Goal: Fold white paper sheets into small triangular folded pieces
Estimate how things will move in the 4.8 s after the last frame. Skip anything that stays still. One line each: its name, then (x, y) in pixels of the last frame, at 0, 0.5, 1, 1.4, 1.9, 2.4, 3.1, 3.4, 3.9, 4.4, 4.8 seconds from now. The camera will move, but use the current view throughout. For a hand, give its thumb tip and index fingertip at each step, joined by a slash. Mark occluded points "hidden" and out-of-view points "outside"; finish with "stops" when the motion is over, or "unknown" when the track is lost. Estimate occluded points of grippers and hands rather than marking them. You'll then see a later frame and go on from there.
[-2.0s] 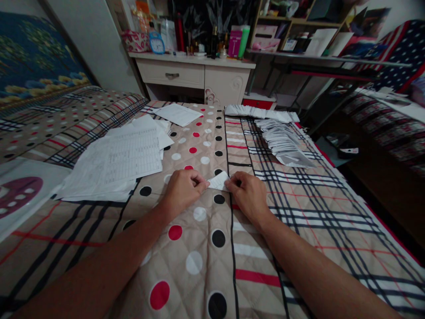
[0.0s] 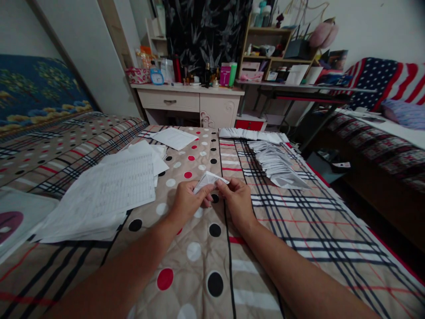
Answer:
small folded white paper: (209, 180) (210, 182) (205, 194) (209, 186) (211, 178) (205, 183) (209, 183) (211, 180) (212, 180) (211, 180) (202, 185)
left hand: (214, 184)/(211, 195) (216, 188)/(211, 199) (211, 185)/(207, 193) (206, 184)/(201, 189) (207, 180)/(202, 180) (196, 173)/(196, 182) (203, 174)/(201, 177) (209, 182)/(206, 167) (205, 179)/(209, 168) (203, 181)/(207, 169) (208, 191)/(214, 178)
right hand: (217, 180)/(217, 183) (222, 178)/(220, 194) (207, 190)/(217, 202) (212, 185)/(219, 198) (210, 184)/(212, 189) (204, 190)/(207, 194) (207, 188)/(209, 193) (216, 181)/(216, 191) (217, 182)/(220, 191) (216, 182)/(215, 191) (207, 187)/(209, 201)

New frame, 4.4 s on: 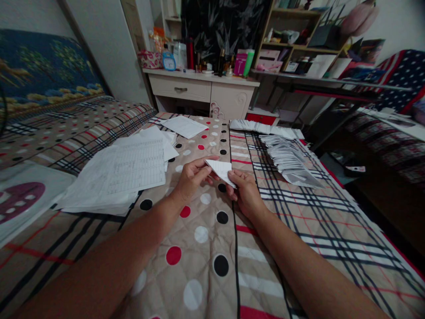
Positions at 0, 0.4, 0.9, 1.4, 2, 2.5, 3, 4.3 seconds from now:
small folded white paper: (222, 169) (213, 173) (216, 182) (218, 183) (219, 192) (226, 187) (223, 178) (213, 187)
left hand: (215, 169)/(218, 158) (219, 179)/(225, 167) (213, 180)/(217, 183) (218, 174)/(221, 170) (217, 176)/(221, 172) (213, 183)/(228, 177) (226, 194)/(218, 187) (219, 176)/(217, 179)
right hand: (227, 171)/(225, 180) (219, 175)/(219, 189) (218, 179)/(219, 181) (220, 181)/(221, 185) (219, 184)/(224, 191) (228, 179)/(230, 185) (225, 177)/(227, 185) (217, 180)/(224, 196)

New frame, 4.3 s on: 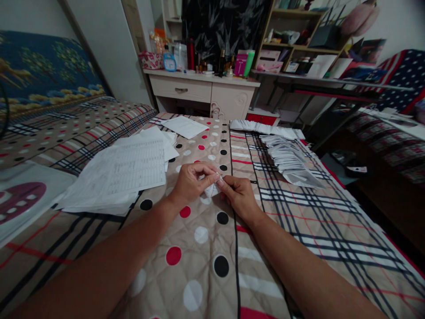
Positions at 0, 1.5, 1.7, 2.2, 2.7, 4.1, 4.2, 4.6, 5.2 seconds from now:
small folded white paper: (213, 187) (218, 177) (211, 180) (208, 192) (198, 190) (214, 178) (214, 178) (223, 181) (220, 185)
left hand: (220, 176)/(217, 179) (216, 168)/(214, 172) (213, 166)/(210, 170) (222, 170)/(209, 183) unknown
right hand: (217, 180)/(224, 196) (224, 173)/(226, 185) (216, 182)/(224, 196) (212, 190)/(223, 206) (209, 195)/(226, 213) (221, 178)/(221, 181) (221, 178)/(221, 180) (223, 179)/(221, 177) (226, 178)/(220, 181)

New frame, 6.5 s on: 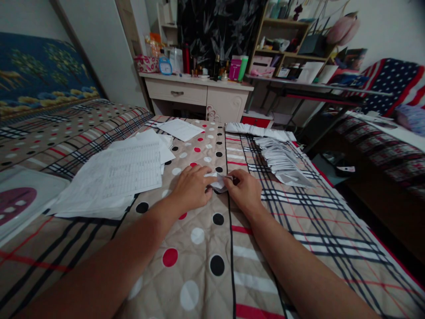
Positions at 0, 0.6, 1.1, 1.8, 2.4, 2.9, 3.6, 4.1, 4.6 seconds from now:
small folded white paper: (218, 182) (218, 177) (222, 174) (220, 173) (218, 171) (219, 170) (217, 169) (215, 167) (214, 175)
left hand: (211, 188)/(218, 180) (209, 182)/(216, 179) (211, 178)/(215, 177) (215, 177)/(209, 162) (219, 175)/(214, 179) (220, 174)/(215, 175) (202, 159)/(213, 168) (205, 162)/(209, 161) (207, 173)/(211, 163)
right hand: (227, 178)/(227, 178) (227, 177)/(223, 171) (223, 181)/(228, 165) (224, 178)/(229, 172) (221, 177)/(226, 170) (222, 173)/(223, 175) (227, 170)/(226, 180) (223, 172)/(221, 178) (223, 175)/(220, 170)

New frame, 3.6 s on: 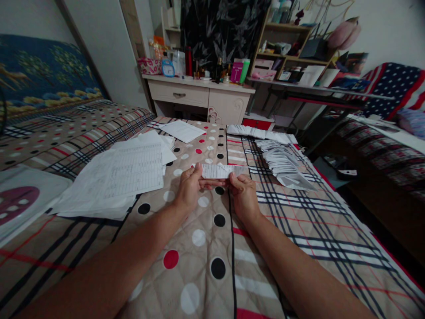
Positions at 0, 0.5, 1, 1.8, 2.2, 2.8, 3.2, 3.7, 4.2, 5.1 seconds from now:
small folded white paper: (218, 171) (217, 169) (215, 177) (217, 180) (214, 181) (219, 178) (218, 174) (216, 173) (216, 173) (216, 178)
left hand: (204, 161)/(214, 170) (206, 164)/(211, 163) (208, 175)/(212, 165) (213, 179)/(214, 175) (202, 178)/(212, 171) (213, 183)/(214, 175) (209, 176)/(208, 174) (219, 178)/(213, 172) (205, 162)/(214, 175) (211, 174)/(212, 170)
right hand: (228, 172)/(227, 182) (224, 174)/(222, 180) (224, 177)/(222, 172) (225, 182)/(219, 178) (228, 181)/(222, 183) (235, 179)/(233, 183) (223, 178)/(228, 176) (219, 179)/(221, 181) (223, 176)/(222, 185) (228, 177)/(225, 174)

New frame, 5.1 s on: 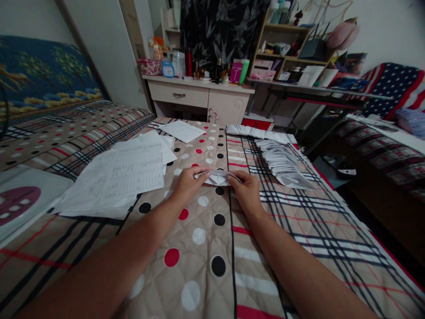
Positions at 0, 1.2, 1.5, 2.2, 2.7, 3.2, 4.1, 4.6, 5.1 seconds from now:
small folded white paper: (216, 178) (248, 189) (291, 193) (299, 186) (290, 178) (293, 180) (298, 187) stops
left hand: (211, 174)/(212, 170) (209, 176)/(212, 175) (208, 177)/(212, 177) (210, 177)/(213, 178) (210, 178)/(213, 178) (210, 178)/(213, 178) (158, 194)/(160, 164) (152, 191)/(151, 172) (153, 191)/(151, 173)
right hand: (228, 176)/(225, 174) (262, 183)/(261, 184) (306, 190)/(309, 192) (302, 187)/(306, 185) (302, 183)/(299, 181) (294, 187)/(296, 182) (225, 195)/(220, 194) stops

